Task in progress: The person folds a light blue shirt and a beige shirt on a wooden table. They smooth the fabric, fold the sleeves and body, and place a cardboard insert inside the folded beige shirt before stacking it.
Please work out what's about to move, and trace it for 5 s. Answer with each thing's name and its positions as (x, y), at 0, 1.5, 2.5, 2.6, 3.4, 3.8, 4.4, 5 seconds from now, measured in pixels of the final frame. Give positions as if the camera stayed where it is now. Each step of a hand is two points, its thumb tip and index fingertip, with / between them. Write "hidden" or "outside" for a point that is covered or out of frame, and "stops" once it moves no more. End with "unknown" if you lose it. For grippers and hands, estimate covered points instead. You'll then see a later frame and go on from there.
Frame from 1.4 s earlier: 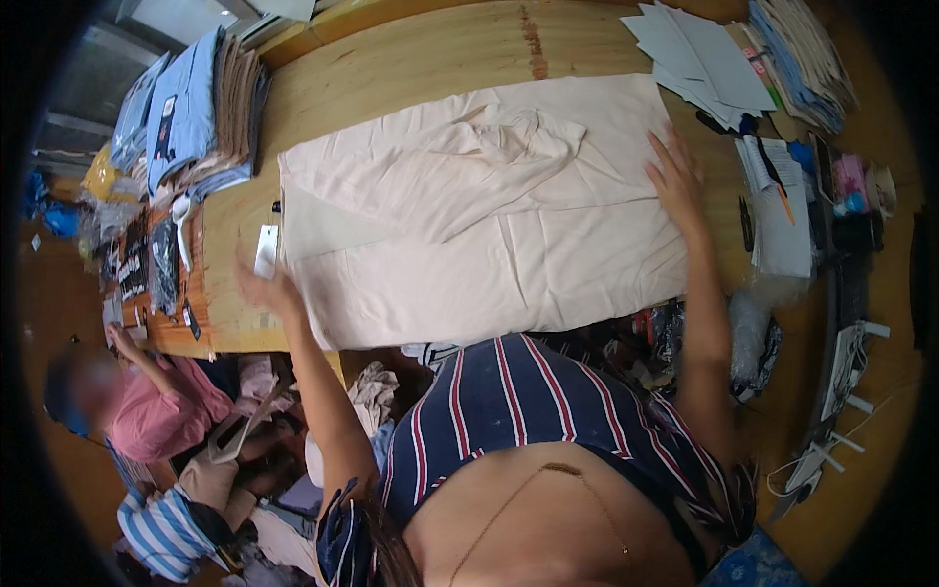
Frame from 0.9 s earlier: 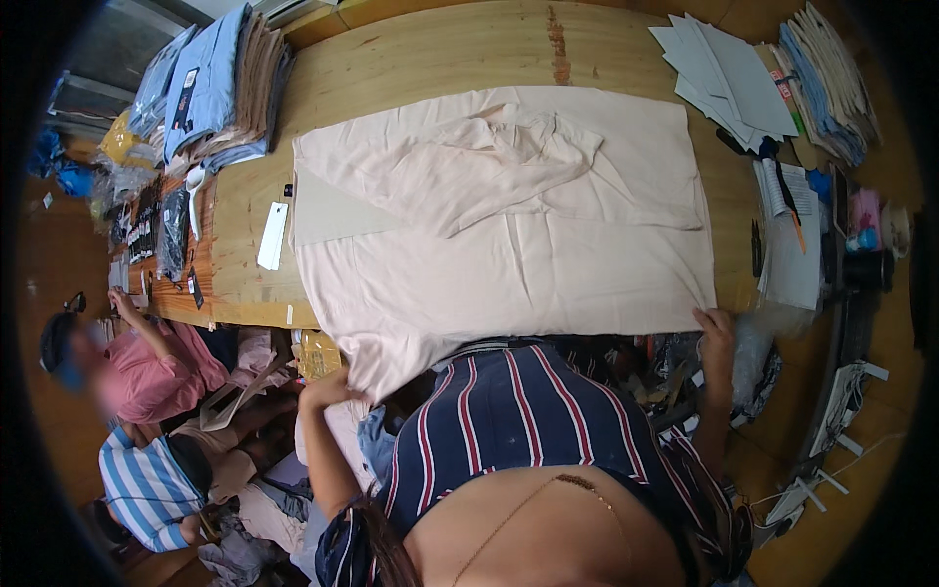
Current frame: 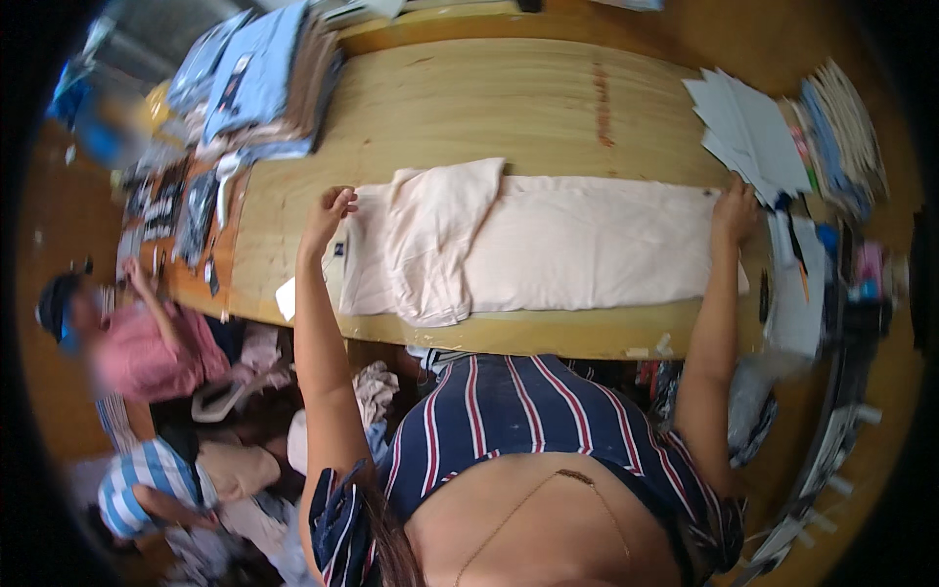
beige shirt: (528, 244) (521, 241) (512, 247) (511, 247) (460, 245) (457, 236) (462, 239) (469, 243)
left hand: (351, 197)/(356, 196) (365, 277)/(358, 254) (376, 249)/(367, 219) (408, 241)/(395, 205) (541, 232)/(515, 181) (583, 193)/(580, 173) (621, 209)/(617, 182) (609, 321)/(609, 278)
right hand: (722, 188)/(727, 176) (726, 193)/(726, 186) (687, 295)/(710, 296) (678, 298)/(702, 302) (539, 298)/(527, 277) (632, 254)/(632, 244) (624, 268)/(629, 264) (613, 227)/(593, 206)

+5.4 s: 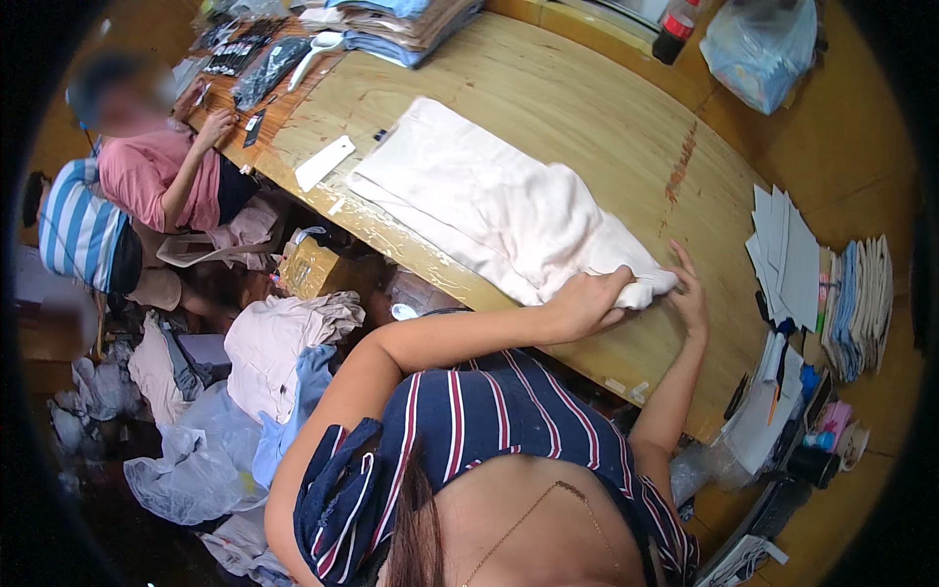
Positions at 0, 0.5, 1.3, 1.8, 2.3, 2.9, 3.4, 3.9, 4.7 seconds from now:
beige shirt: (496, 208) (516, 244) (538, 154) (531, 137) (531, 182) (536, 158) (521, 141) (508, 134) (508, 134)
left hand: (619, 310)/(622, 287) (441, 213)/(430, 210) (513, 99)/(493, 71) (481, 230)/(497, 213) (482, 237)/(481, 208) (501, 165)/(491, 125) (516, 208)/(509, 176) stops
right hand: (667, 284)/(664, 263) (525, 151)/(538, 140) (577, 103)/(598, 86) (595, 243)/(585, 233) (559, 242)/(568, 218) (579, 160)/(597, 135) (542, 202)/(550, 173) (554, 198)/(560, 172) (558, 201)/(564, 173)

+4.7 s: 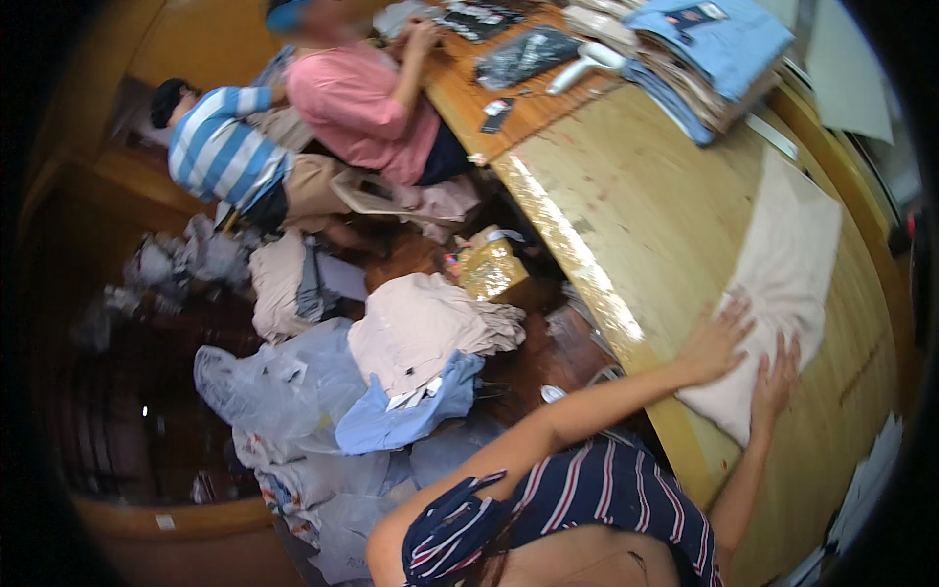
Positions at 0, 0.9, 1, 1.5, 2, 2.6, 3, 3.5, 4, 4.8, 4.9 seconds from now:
beige shirt: (775, 293) (783, 327) (783, 330) (766, 429) (722, 397) (740, 410) (776, 386) (793, 371) (800, 383) (756, 398) (757, 399)
left hand: (741, 360)/(753, 320) (675, 391)/(701, 377) (674, 392)/(701, 378) (718, 383)/(729, 358) (718, 308)/(705, 295) (676, 391)/(676, 361) (742, 340)/(746, 325) (734, 418)/(729, 412) (730, 406)/(730, 401) (783, 307)/(790, 307) (785, 304)/(790, 303)
right hand: (767, 358)/(784, 334) (729, 442)/(743, 419) (734, 444)/(743, 424) (798, 453)/(806, 435) (792, 343)/(797, 340) (741, 475)/(748, 475) (757, 449)/(765, 447) (738, 447)/(759, 434) (753, 463)/(769, 443) (810, 415)/(819, 402) (813, 415)/(821, 404)

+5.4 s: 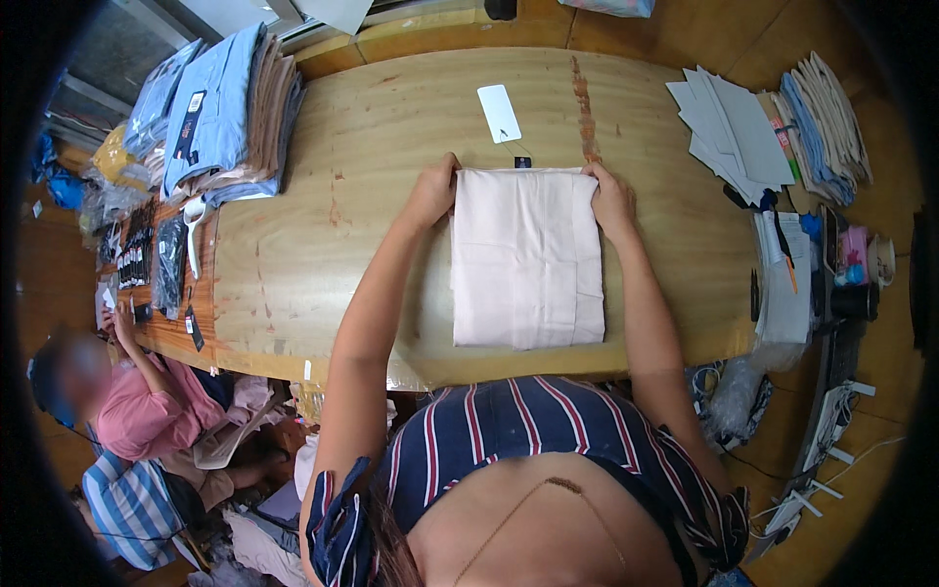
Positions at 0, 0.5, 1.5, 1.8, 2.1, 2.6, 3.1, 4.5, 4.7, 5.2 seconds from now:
beige shirt: (528, 257) (531, 253) (527, 251) (530, 245) (521, 215) (522, 267) (522, 280) stops
left hand: (457, 175)/(456, 171) (455, 179)/(456, 173) (469, 179)/(439, 169) (474, 175)/(450, 166) (455, 144)/(436, 127) (461, 361)/(465, 350) (498, 297)/(493, 278) (548, 267)/(539, 269) (549, 293)/(554, 273) (463, 275)/(460, 249)
right hand: (597, 184)/(589, 176) (595, 168)/(588, 164) (570, 179)/(589, 173) (572, 171)/(583, 159) (579, 133)/(585, 113) (601, 344)/(591, 337) (539, 247)/(541, 215) (558, 268)/(557, 225) (578, 254)/(581, 205) (554, 237)/(565, 217)

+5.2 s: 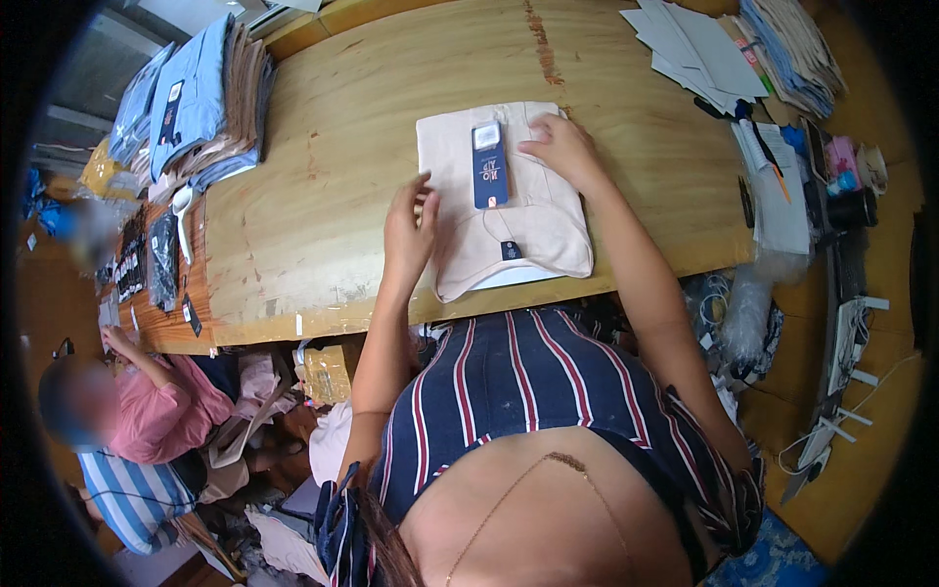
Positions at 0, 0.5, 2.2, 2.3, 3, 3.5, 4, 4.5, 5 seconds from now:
beige shirt: (502, 201) (502, 201) (326, 113) (291, 99) (181, 88) (182, 86) (182, 84) hidden hidden
left hand: (437, 198)/(432, 176) (455, 280)/(416, 253) (317, 229)/(313, 220) (284, 215)/(280, 207) (155, 102)/(139, 112) unknown
right hand: (524, 154)/(534, 136) (575, 223)/(583, 214) (439, 145)/(441, 118) (400, 117)/(405, 92) (209, 85)/(212, 69) (311, 68)/(321, 44) (442, 223)/(442, 183) (614, 373)/(628, 364) (656, 518)/(664, 518)

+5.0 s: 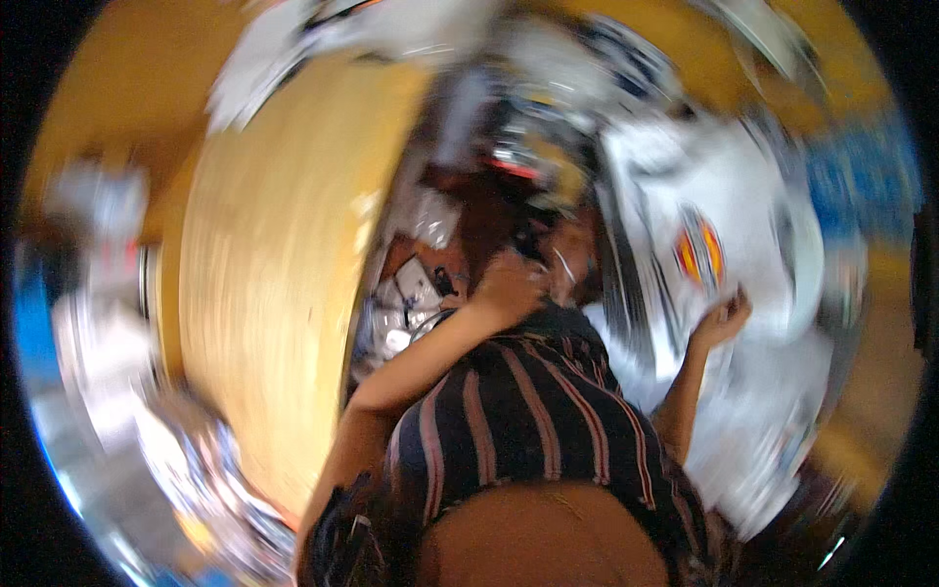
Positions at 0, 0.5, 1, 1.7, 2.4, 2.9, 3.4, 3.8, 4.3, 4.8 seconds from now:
beige shirt: (506, 502) (506, 502) (506, 502) (504, 505) outside (150, 474) (110, 369) (263, 293) (257, 301) (257, 306)
left hand: (538, 302)/(554, 273) (481, 283)/(475, 262) (463, 473)/(457, 470) (486, 480)/(486, 483) outside (122, 535)/(114, 529) (138, 516)/(137, 508) (291, 390)/(274, 387) (286, 382)/(265, 378) (277, 378)/(265, 372)
right hand: (730, 296)/(740, 286) (438, 204)/(421, 217) (346, 347)/(312, 373) (352, 336)/(335, 351) (467, 496)/(452, 505) (71, 148)/(71, 162) outside (311, 153)/(298, 151) (267, 324)/(260, 331) (271, 343)/(266, 342)

